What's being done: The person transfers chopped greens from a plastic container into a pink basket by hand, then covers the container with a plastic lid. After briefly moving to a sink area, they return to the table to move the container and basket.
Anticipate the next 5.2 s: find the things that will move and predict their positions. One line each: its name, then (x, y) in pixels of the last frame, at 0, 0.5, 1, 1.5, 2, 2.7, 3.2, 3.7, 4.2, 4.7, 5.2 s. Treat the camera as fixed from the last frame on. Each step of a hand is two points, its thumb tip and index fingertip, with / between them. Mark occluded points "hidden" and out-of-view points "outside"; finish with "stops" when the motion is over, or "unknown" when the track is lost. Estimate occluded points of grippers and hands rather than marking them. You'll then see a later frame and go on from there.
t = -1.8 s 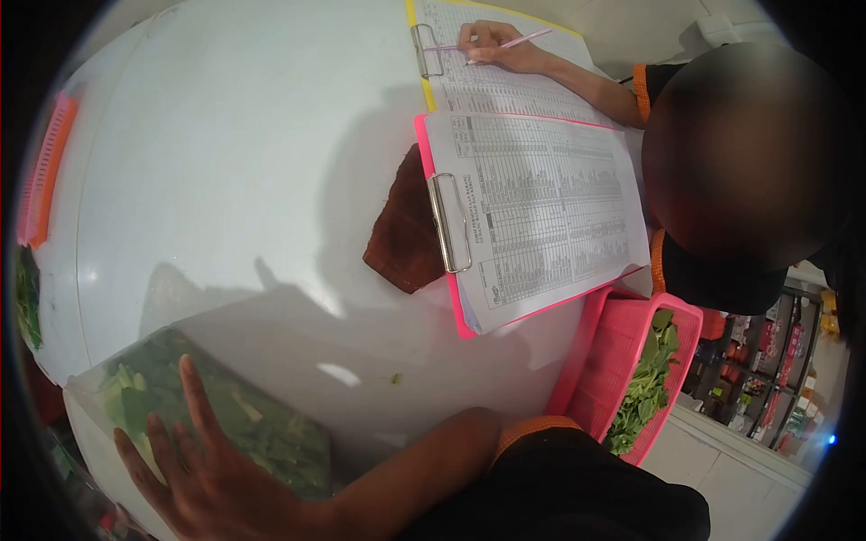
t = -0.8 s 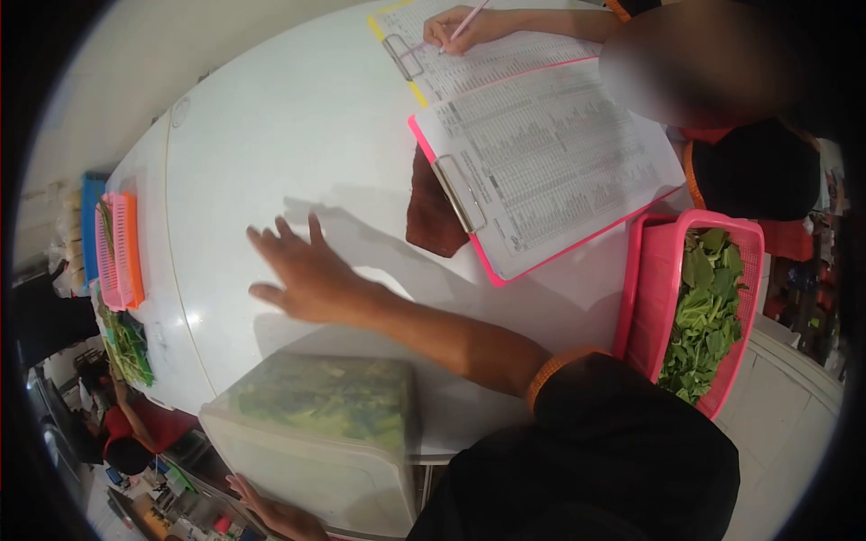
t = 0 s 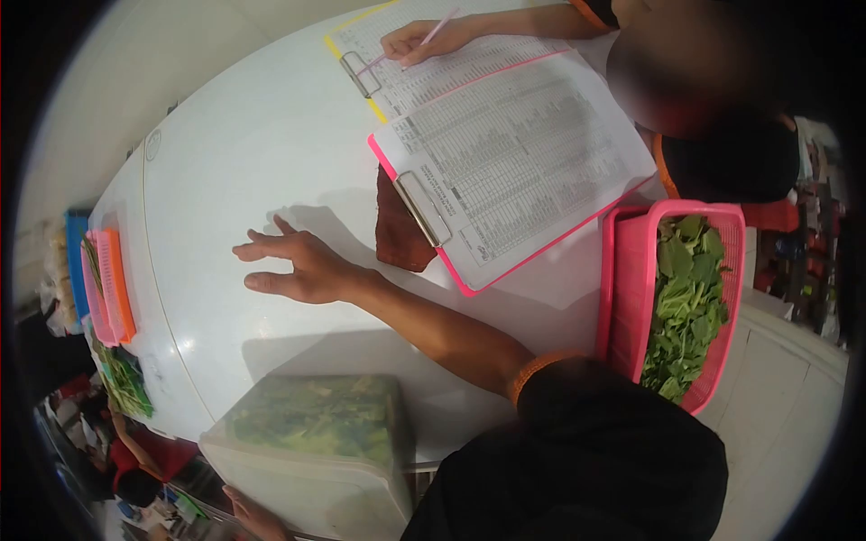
left hand: (223, 490)/(232, 476) (233, 496)/(220, 483) (395, 468)/(317, 440) (392, 427)/(357, 418) (360, 448)/(357, 438) (347, 428)/(322, 431) (348, 422)/(319, 427) (366, 419)/(315, 429) (357, 411)/(318, 389) (355, 414)/(326, 412) (353, 416)/(325, 419)
right hand: (259, 277)/(253, 250) (260, 274)/(249, 248) (256, 283)/(253, 213) (247, 305)/(237, 250) (262, 269)/(252, 230) (267, 280)/(308, 303) (269, 280)/(290, 293) (268, 289)/(279, 291) (269, 286)/(268, 280) stops

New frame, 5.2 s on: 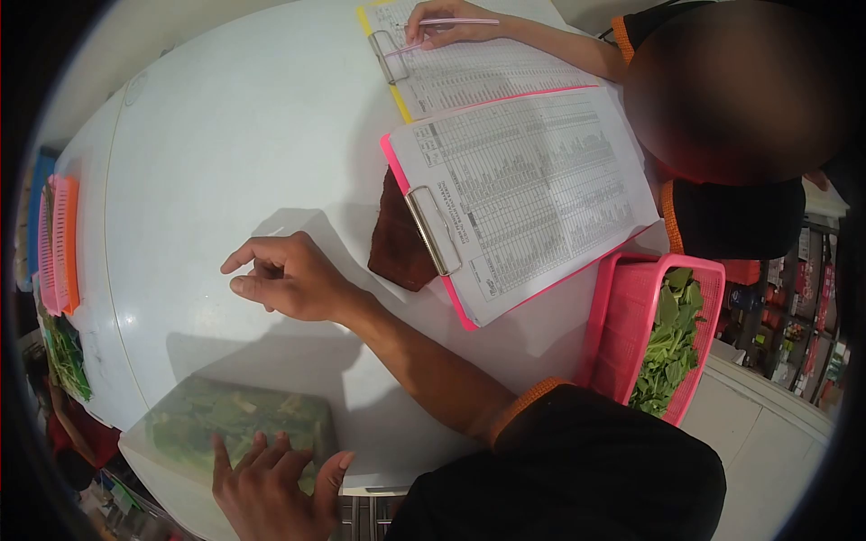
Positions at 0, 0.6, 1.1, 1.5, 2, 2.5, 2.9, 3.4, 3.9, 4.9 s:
right hand: (240, 286)/(233, 274) (239, 282)/(227, 248) (236, 287)/(223, 253) (234, 289)/(225, 259) stops

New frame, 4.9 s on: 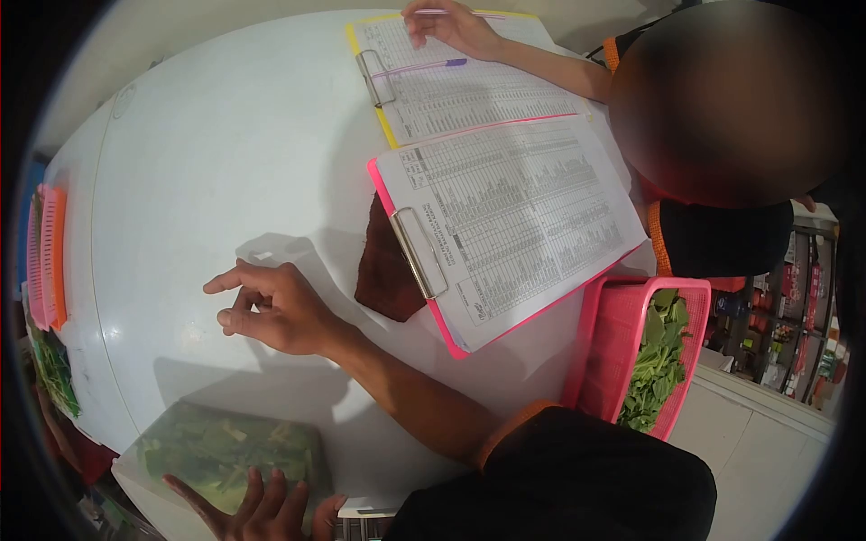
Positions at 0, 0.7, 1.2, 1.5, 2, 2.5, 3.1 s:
right hand: (226, 320)/(215, 293) (227, 322)/(214, 295) (224, 319)/(211, 292) (224, 320)/(212, 293) (225, 321)/(211, 294) (226, 320)/(213, 295) (226, 317)/(209, 271)

